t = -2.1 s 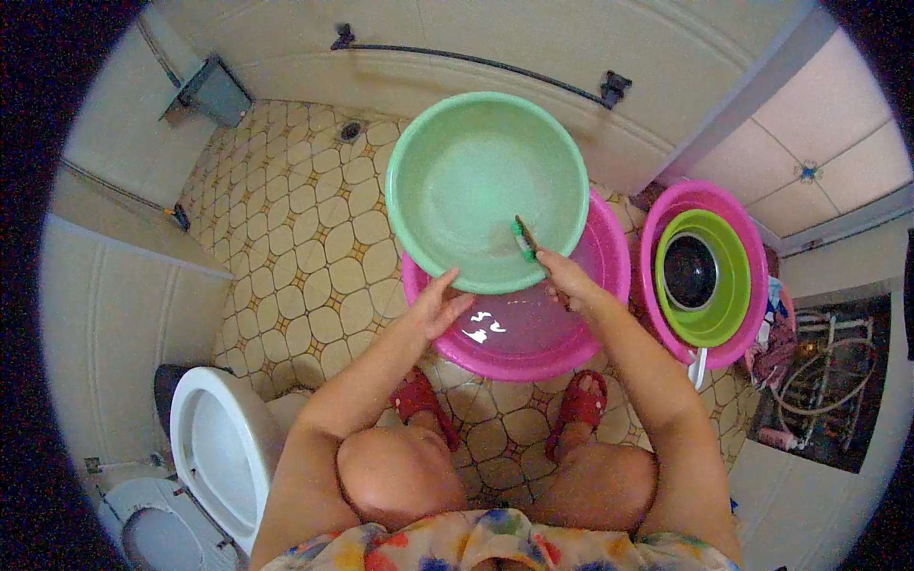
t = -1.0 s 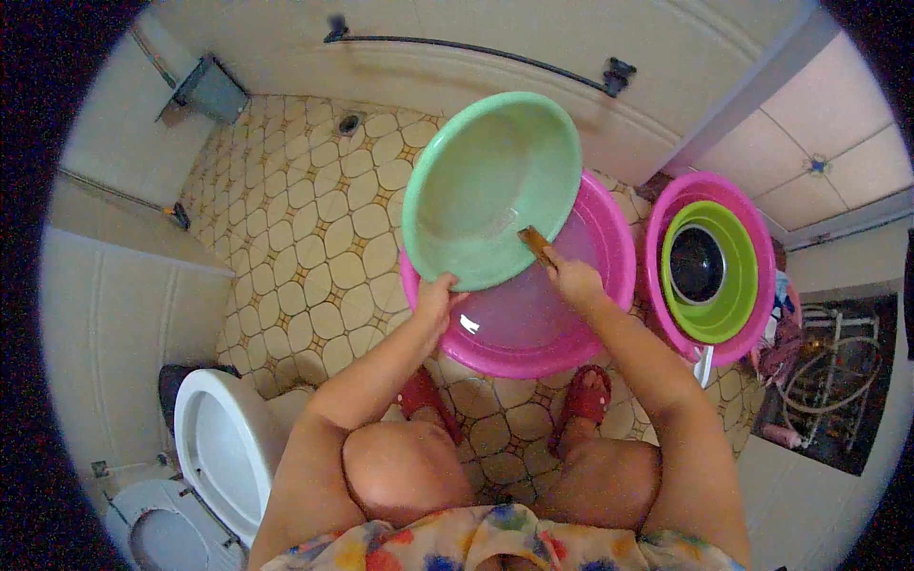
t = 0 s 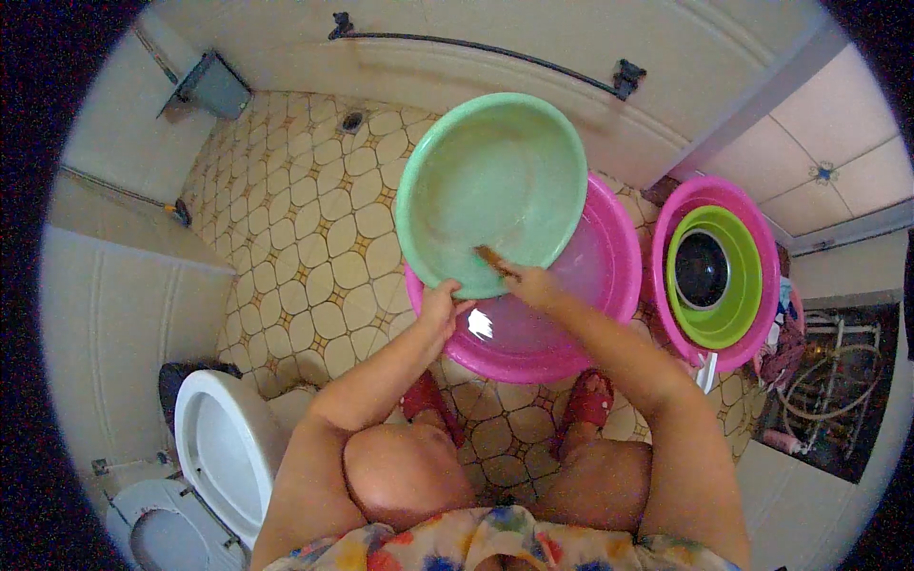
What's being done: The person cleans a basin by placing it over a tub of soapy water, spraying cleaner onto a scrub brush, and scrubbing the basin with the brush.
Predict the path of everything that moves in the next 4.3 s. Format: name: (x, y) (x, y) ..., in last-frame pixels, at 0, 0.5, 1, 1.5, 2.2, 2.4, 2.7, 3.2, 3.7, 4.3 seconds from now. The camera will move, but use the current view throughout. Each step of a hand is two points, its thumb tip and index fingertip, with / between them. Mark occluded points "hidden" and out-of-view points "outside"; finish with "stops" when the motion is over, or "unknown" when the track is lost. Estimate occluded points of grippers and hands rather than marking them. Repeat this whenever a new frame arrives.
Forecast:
mint green plastic basin: (491, 196) (487, 193) (515, 198) (505, 210) (499, 196) (496, 180) (473, 156) (479, 183) (468, 176) (458, 170)
wooden scrub brush: (500, 266) (495, 275) (558, 254) (559, 247) (506, 271) (513, 231) (546, 201) (501, 265) (500, 274) (518, 256)
left hand: (457, 283)/(452, 269) (450, 280)/(442, 269) (431, 246)/(419, 208) (449, 281)/(437, 256) (443, 276)/(434, 258) (430, 272)/(419, 255) (438, 260)/(431, 246) (451, 272)/(443, 262) (448, 268)/(444, 259) (443, 264)/(442, 255)
right hand: (504, 275)/(501, 261) (505, 293)/(499, 272) (559, 263)/(561, 244) (564, 268)/(566, 247) (514, 294)/(513, 267) (528, 260)/(526, 231) (555, 227)/(557, 200) (512, 282)/(502, 257) (510, 299)/(505, 274) (529, 279)/(523, 254)

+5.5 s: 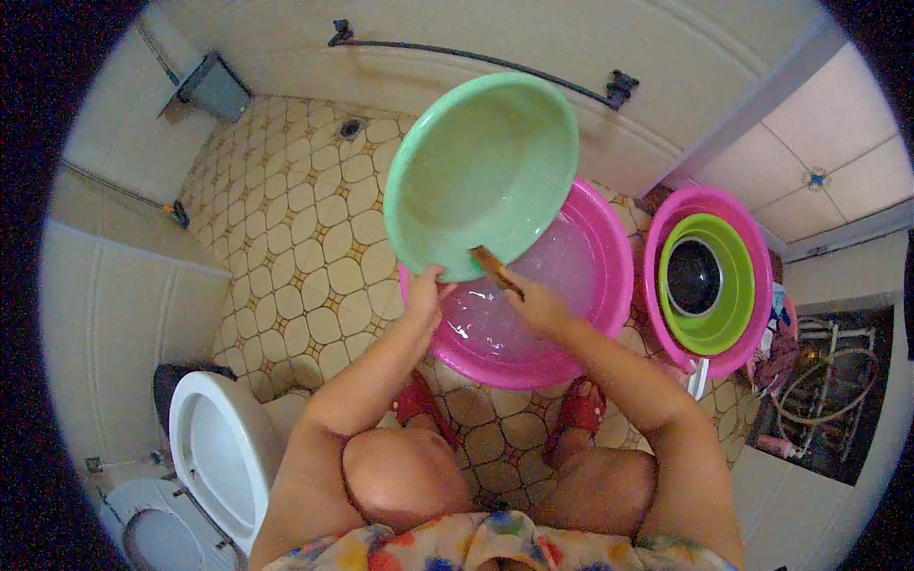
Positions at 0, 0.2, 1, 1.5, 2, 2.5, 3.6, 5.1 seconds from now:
mint green plastic basin: (481, 177) (494, 167) (517, 203) (531, 302) stops
wooden scrub brush: (497, 273) (539, 255) (569, 260) (606, 268) (667, 345) (612, 335) (512, 288) (498, 303)
pink spray bottle with white trigger: (688, 377) (688, 377) (688, 377) (688, 377) (688, 377) (676, 396) (653, 380) (641, 385)
left hand: (439, 268)/(435, 262) (425, 254)/(412, 232) (465, 267)/(468, 268) (536, 281)/(533, 288) (670, 341)/(675, 344) (620, 325)/(621, 325) (517, 298)/(504, 255) (512, 323)/(507, 278)
right hand: (509, 295)/(505, 268) (546, 277)/(548, 253) (571, 284)/(578, 253) (603, 284)/(610, 257) (723, 400)/(724, 363) (678, 402)/(698, 382) (628, 326)/(630, 304) (614, 334)/(617, 320)

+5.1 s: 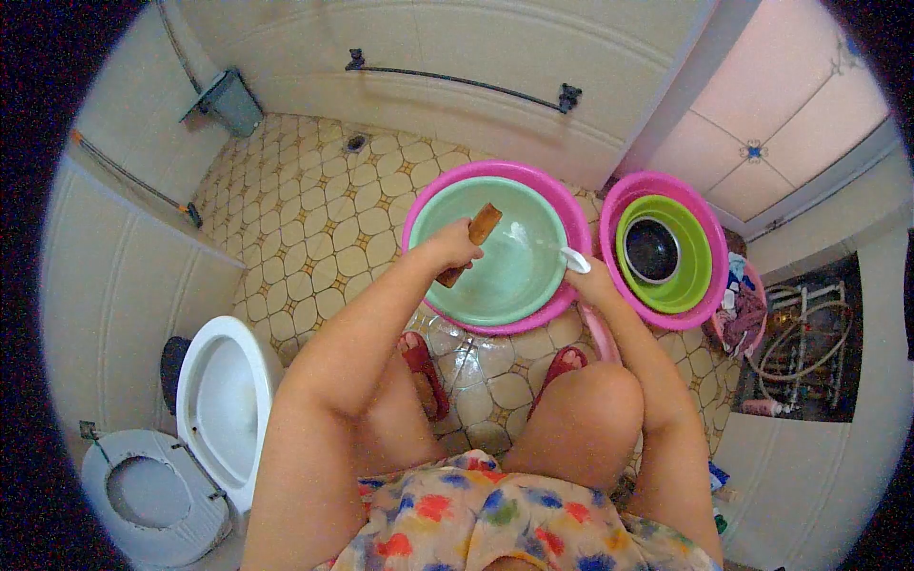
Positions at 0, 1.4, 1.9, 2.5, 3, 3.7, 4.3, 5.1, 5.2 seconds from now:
mint green plastic basin: (491, 253) (491, 253) (491, 253) (491, 253) (491, 253) (491, 253) (489, 222) (484, 216) (477, 203)
wooden scrub brush: (470, 244) (473, 249) (473, 249) (497, 253) (514, 251) (557, 232) (555, 215) (542, 223) (540, 223)
pink spray bottle with white trigger: (593, 311) (589, 312) (588, 310) (626, 327) (635, 332) (645, 298) stops
left hand: (480, 256)/(476, 228) (481, 259)/(475, 240) (482, 263)/(474, 243) (503, 266)/(501, 245) (521, 262)/(520, 235) (564, 249)/(559, 221) (431, 262)/(426, 269) (443, 258)/(444, 259) (434, 251)/(432, 248)
right hand: (566, 274)/(569, 265) (562, 275)/(568, 268) (561, 274)/(567, 265) (626, 310)/(638, 288) (642, 331)/(657, 313) (545, 217)/(555, 210) (560, 226)/(560, 215) (544, 240)/(547, 228) (543, 241)/(546, 226)

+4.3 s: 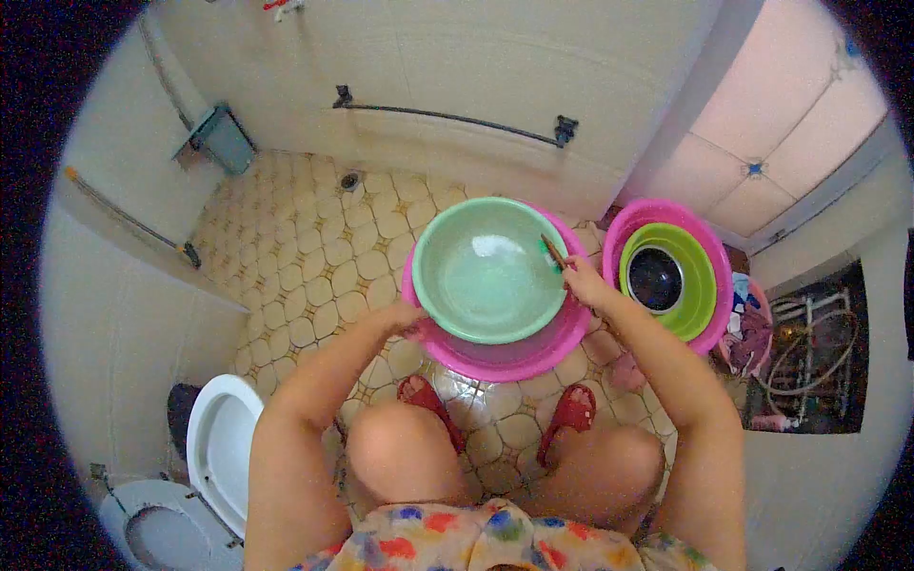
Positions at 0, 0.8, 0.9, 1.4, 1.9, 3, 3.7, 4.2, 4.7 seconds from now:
mint green plastic basin: (491, 270) (485, 259) (478, 247) (477, 238) (474, 234) (475, 228) (477, 245) (474, 237) (467, 234)
wooden scrub brush: (558, 260) (545, 265) (543, 265) (511, 277) (515, 264) (498, 280) (535, 256) (526, 268) (507, 284)
left hand: (434, 314)/(429, 320) (446, 308)/(447, 307) (436, 301)/(434, 296) (439, 294)/(438, 286) (439, 301)/(438, 293) (445, 296)/(440, 286) (429, 292)/(430, 289) (451, 299)/(461, 302) (448, 290)/(463, 299)
right hand: (564, 271)/(564, 258) (548, 283)/(550, 270) (547, 284)/(549, 267) (523, 291)/(522, 281) (525, 282)/(526, 274) (505, 294)/(503, 284) (544, 267)/(545, 255) (529, 268)/(523, 270) (510, 279)/(503, 285)

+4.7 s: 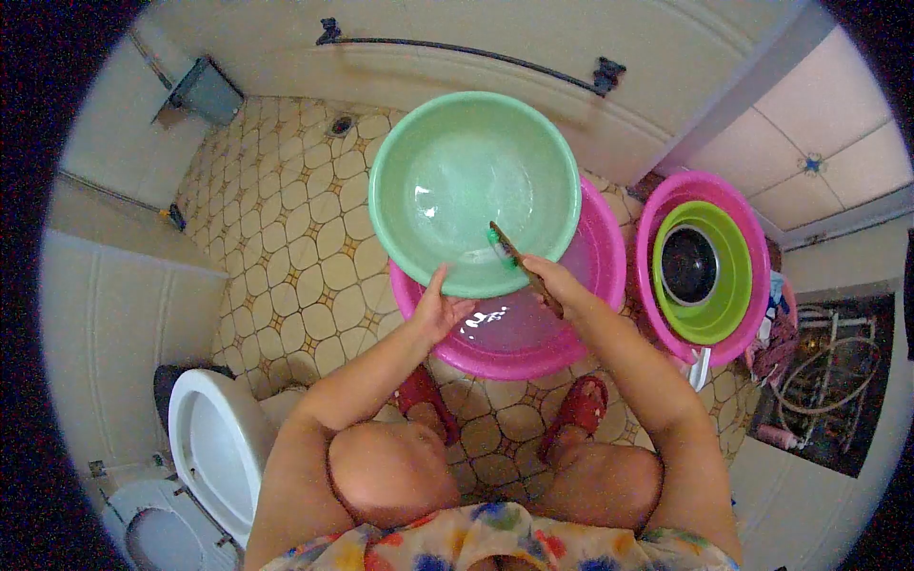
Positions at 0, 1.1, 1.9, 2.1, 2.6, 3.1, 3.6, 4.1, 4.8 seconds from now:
wooden scrub brush: (523, 264) (485, 287) (508, 287) (525, 271) (481, 289) (504, 274) (530, 250) (541, 228) (502, 259)
left hand: (447, 267)/(467, 275) (448, 280)/(452, 269) (450, 283)/(448, 271) (443, 281)/(446, 269) (447, 282)/(450, 272) (452, 287)/(449, 275) (451, 288)/(446, 274) (453, 283)/(452, 271) (452, 282)/(452, 268)
right hand: (527, 259)/(517, 264) (503, 306)/(496, 287) (524, 306)/(519, 282) (537, 295)/(533, 269) (496, 308)/(486, 289) (512, 292)/(505, 275) (538, 269)/(536, 254) (546, 250)/(547, 231) (510, 276)/(506, 257)

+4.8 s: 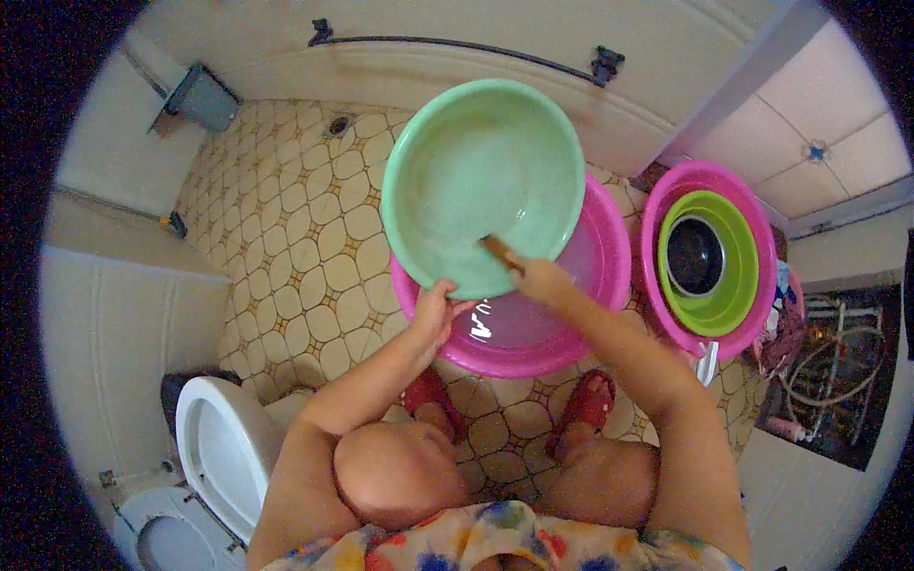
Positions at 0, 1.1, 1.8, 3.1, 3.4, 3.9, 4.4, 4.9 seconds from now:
mint green plastic basin: (483, 190) (479, 187) (455, 173) (471, 191) (491, 206) (473, 185) stops
wooden scrub brush: (504, 257) (489, 277) (517, 264) (491, 280) (533, 257) (484, 268) (490, 285) (493, 286)
left hand: (454, 282)/(453, 268) (455, 279)/(450, 265) (438, 269)/(438, 261) (461, 282)/(466, 271) (463, 292)/(464, 279) (455, 282)/(456, 265) stops
right hand: (512, 274)/(508, 255) (506, 291)/(498, 267) (528, 287)/(524, 259) (498, 285)/(486, 278) (545, 270)/(540, 247) (497, 283)/(489, 263) (503, 306)/(502, 279) (508, 309)/(506, 276)

